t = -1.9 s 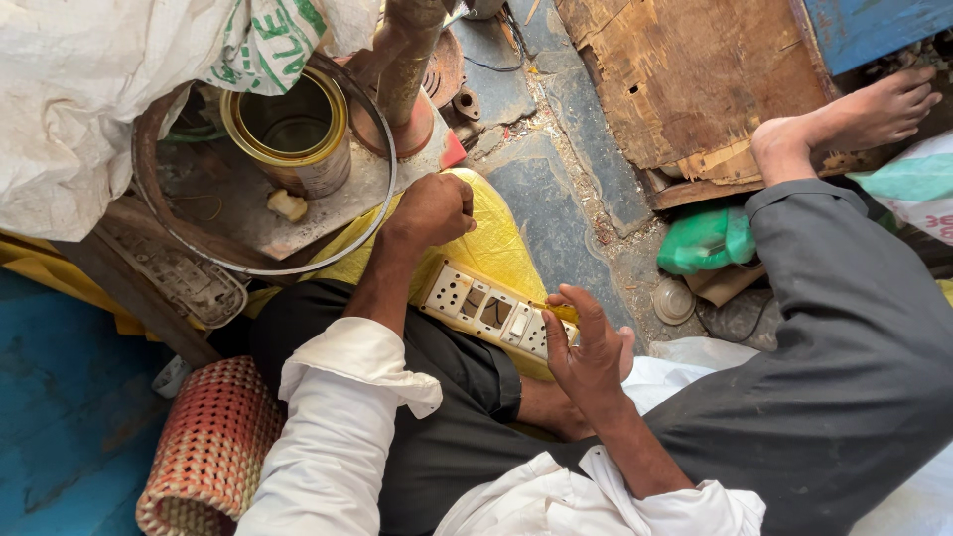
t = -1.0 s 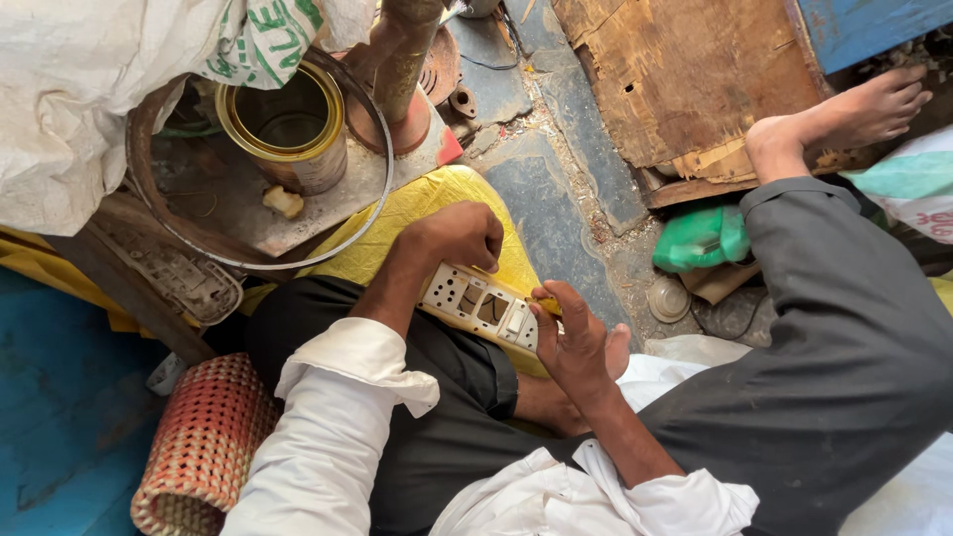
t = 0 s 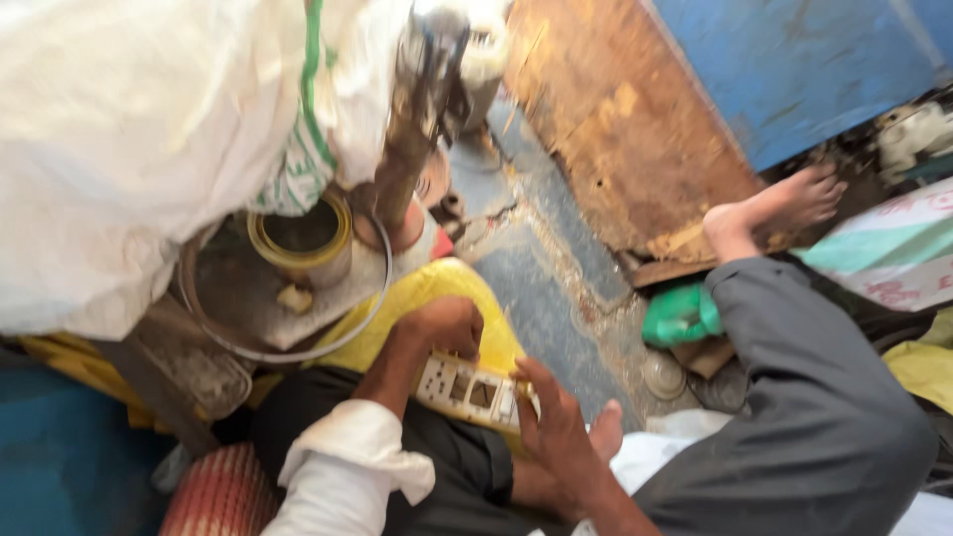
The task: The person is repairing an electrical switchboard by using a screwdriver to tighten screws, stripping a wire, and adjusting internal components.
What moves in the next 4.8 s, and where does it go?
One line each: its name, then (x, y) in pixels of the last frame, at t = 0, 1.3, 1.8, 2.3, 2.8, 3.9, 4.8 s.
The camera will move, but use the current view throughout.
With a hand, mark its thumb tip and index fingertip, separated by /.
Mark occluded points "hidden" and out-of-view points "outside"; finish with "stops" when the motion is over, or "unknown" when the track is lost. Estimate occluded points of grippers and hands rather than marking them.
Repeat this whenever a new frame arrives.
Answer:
white and yellow switchboard: (484, 396) (491, 421) (489, 419) (491, 419) (490, 417) (476, 384) (476, 384)
yellow-handled screwdriver: (521, 387) (531, 398) (534, 399) (530, 400) (522, 400) (475, 350) (480, 318)
left hand: (469, 357)/(472, 345) (471, 380)/(471, 367) (481, 345)/(490, 349) (484, 407)/(476, 381) (483, 400)/(466, 371) (422, 315)/(424, 312) (459, 348)/(448, 323)
right hand: (519, 388)/(526, 356) (523, 404)/(538, 368) (535, 413)/(541, 382) (526, 409)/(535, 372) (527, 406)/(529, 389) (467, 358)/(469, 353) (468, 327)/(465, 332)

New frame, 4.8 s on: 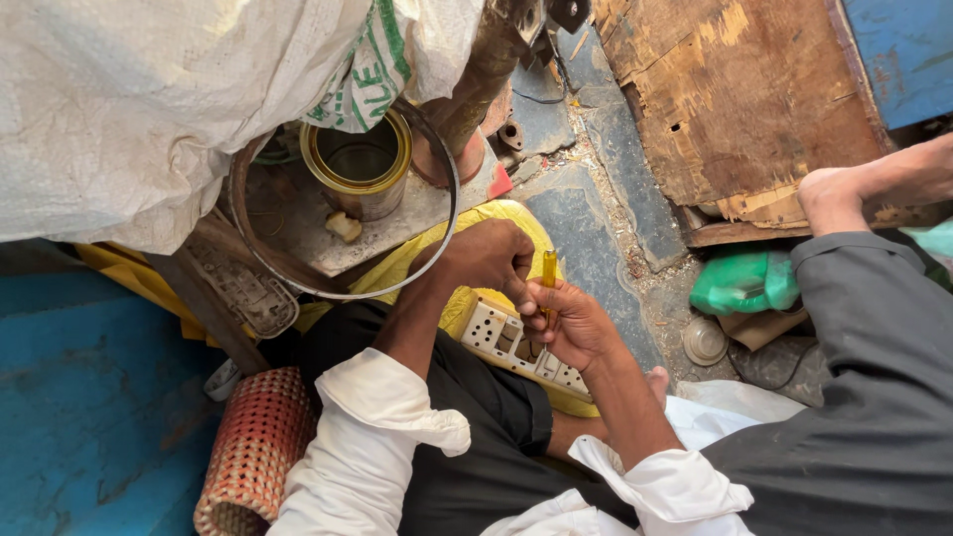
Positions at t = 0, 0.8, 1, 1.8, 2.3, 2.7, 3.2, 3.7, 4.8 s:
yellow-handled screwdriver: (548, 278) (497, 275) (523, 269) (507, 305) (482, 307) (482, 300) stops
left hand: (522, 309)/(512, 280) (515, 232)/(490, 214) (514, 228)/(488, 211) (506, 219)/(480, 198) (507, 222)/(480, 196) (508, 220)/(480, 194) (508, 223)/(482, 205) (506, 223)/(479, 206) (490, 284)/(481, 271)
right hand: (534, 286)/(528, 291) (481, 296)/(495, 297) (506, 271)/(505, 271) (497, 309)/(510, 279) (479, 314)/(480, 284) (476, 307)/(483, 275) (471, 311)/(470, 270) (476, 312)/(477, 278) (480, 315)/(479, 284)

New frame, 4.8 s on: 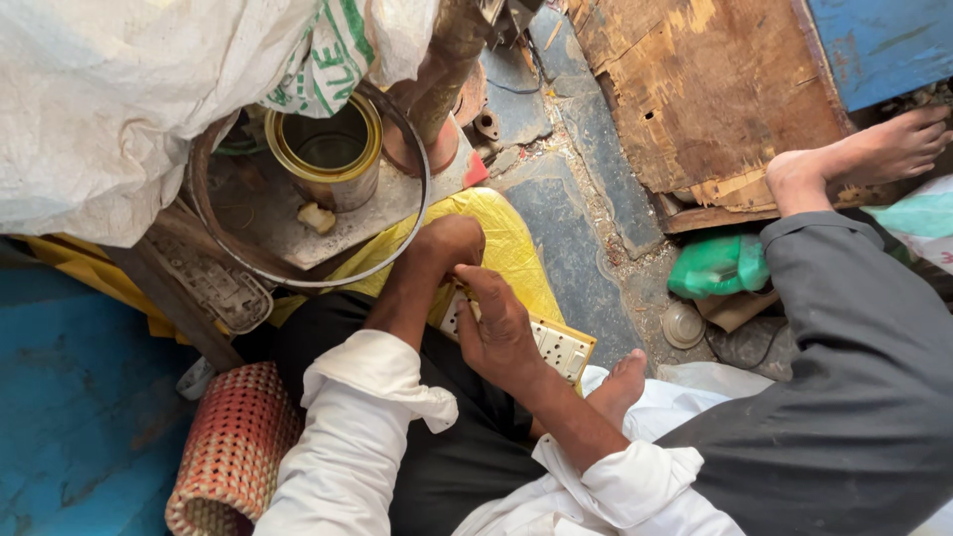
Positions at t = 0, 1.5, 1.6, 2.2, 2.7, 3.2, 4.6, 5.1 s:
white and yellow switchboard: (515, 332) (517, 334) (517, 334) (517, 334) (517, 334) (517, 334) (516, 326) (459, 287)
yellow-handled screwdriver: (462, 284) (462, 284) hidden hidden hidden hidden (621, 343) (570, 309)
left hand: (474, 274)/(464, 261) (480, 246)/(452, 222) (479, 234)/(452, 213) (479, 227)/(447, 202) (476, 227)/(445, 206) (477, 225)/(444, 202) (518, 297)/(515, 279) (514, 288)/(508, 262)
right hand: (464, 302)/(461, 270) (459, 294)/(460, 264) (470, 297)/(451, 266) (462, 298)/(441, 266) (459, 299)/(443, 261) (461, 292)/(446, 252) (598, 335)/(597, 330) (553, 305)/(552, 295)

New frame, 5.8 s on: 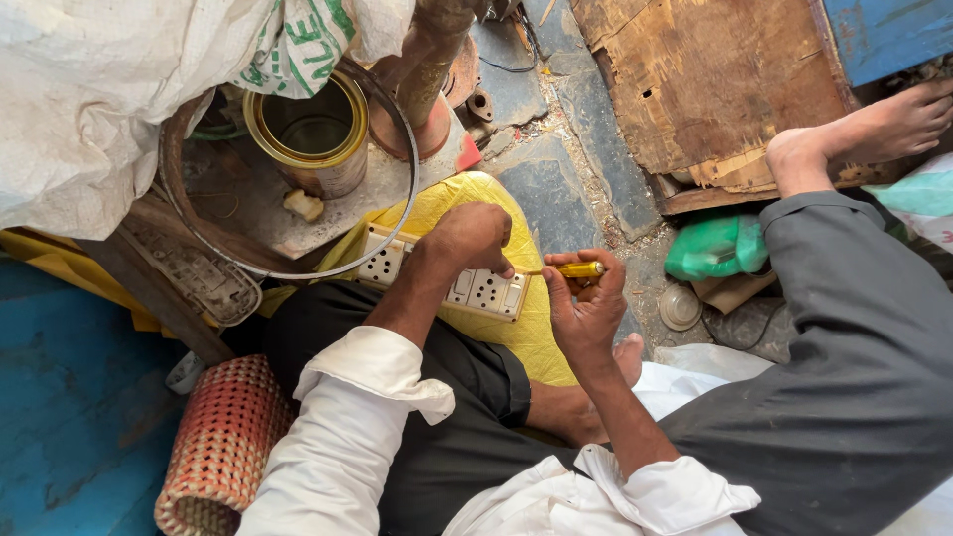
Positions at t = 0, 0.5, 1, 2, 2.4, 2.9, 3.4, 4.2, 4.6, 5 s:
yellow-handled screwdriver: (570, 270) (574, 274) (574, 274) (538, 272) (496, 271) (477, 272) (560, 261) (575, 266) (553, 269) (562, 273)
left hand: (506, 279)/(499, 245) (507, 280)/(500, 246) (506, 279)/(501, 246) (508, 274)/(503, 244) (508, 258)/(509, 236) (496, 252)/(501, 235) (482, 220)/(473, 197) (487, 225)/(477, 201) (533, 258)/(549, 232) (556, 294)/(563, 268)
right hand: (549, 271)/(580, 253) (552, 276)/(595, 246) (556, 277)/(596, 248) (539, 286)/(542, 255) (508, 291)/(517, 250) (495, 294)/(499, 258) (548, 273)/(554, 258) (549, 272)/(560, 257) (534, 274)/(545, 261) (557, 293)/(580, 240)

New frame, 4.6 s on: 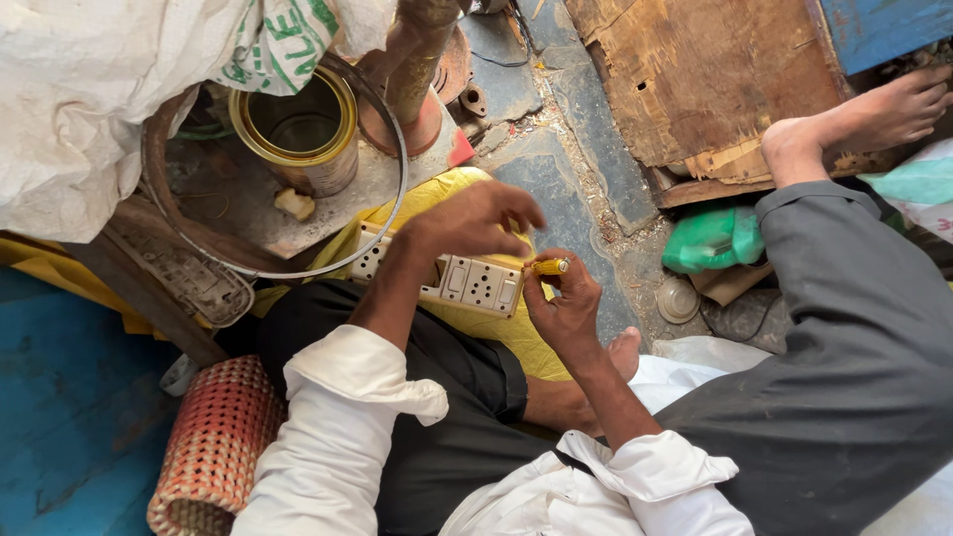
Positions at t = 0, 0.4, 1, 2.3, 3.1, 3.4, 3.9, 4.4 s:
yellow-handled screwdriver: (546, 266) (556, 270) (540, 272) (509, 258) (470, 249) (472, 250) (477, 252) (553, 318)
left hand: (526, 256)/(541, 229) (549, 291)/(557, 265) (503, 224)/(501, 203) (443, 238)/(458, 236) (438, 233)/(451, 230) stops
right hand: (528, 271)/(538, 259) (550, 290)/(572, 236) (535, 281)/(544, 251) (495, 261)/(515, 233) (473, 262)/(473, 227) (475, 263)/(476, 229) (471, 253)/(485, 227) (540, 327)/(560, 296)

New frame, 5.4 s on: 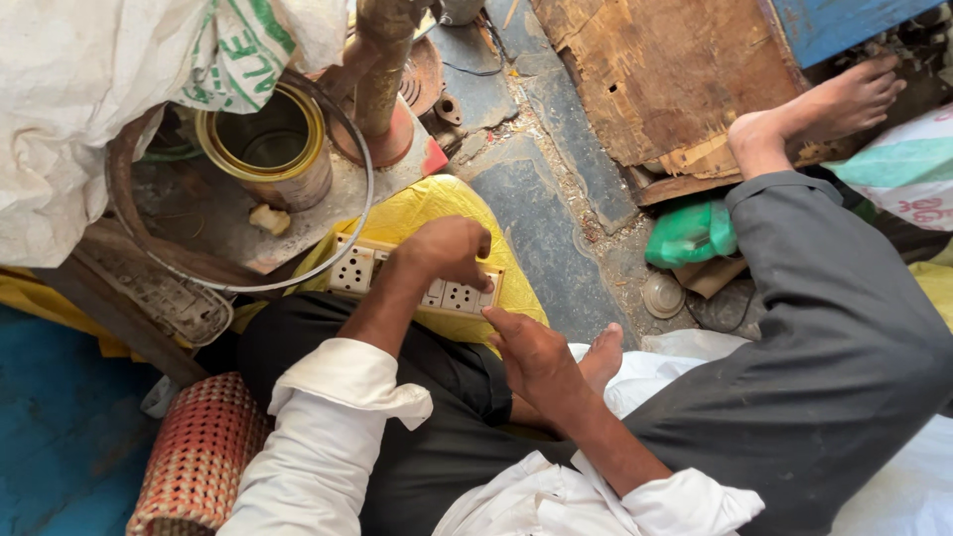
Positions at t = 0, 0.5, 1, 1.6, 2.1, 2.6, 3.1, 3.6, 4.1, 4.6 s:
white and yellow switchboard: (414, 280) (419, 287) (421, 283) (422, 284) (408, 249) (419, 244) stops
yellow-handled screwdriver: (493, 335) (503, 334) (565, 345) (639, 358) (587, 347) hidden hidden hidden hidden hidden
left hand: (483, 289)/(478, 255) (487, 297)/(483, 258) (478, 308)/(472, 268) (481, 341)/(504, 273) (469, 265)/(474, 180) (487, 194)/(474, 162) (484, 196)/(472, 167) (473, 193)/(461, 164) (478, 189)/(466, 162) (477, 197)/(465, 170)
right hand: (492, 339)/(488, 312) (495, 340)/(505, 317) (512, 356)/(503, 338) (625, 352)/(640, 325) (580, 346)/(587, 327) (916, 51)/outside (886, 75)/(920, 61) (652, 322)/(665, 295) (539, 405)/(546, 391) (529, 409)/(536, 394)

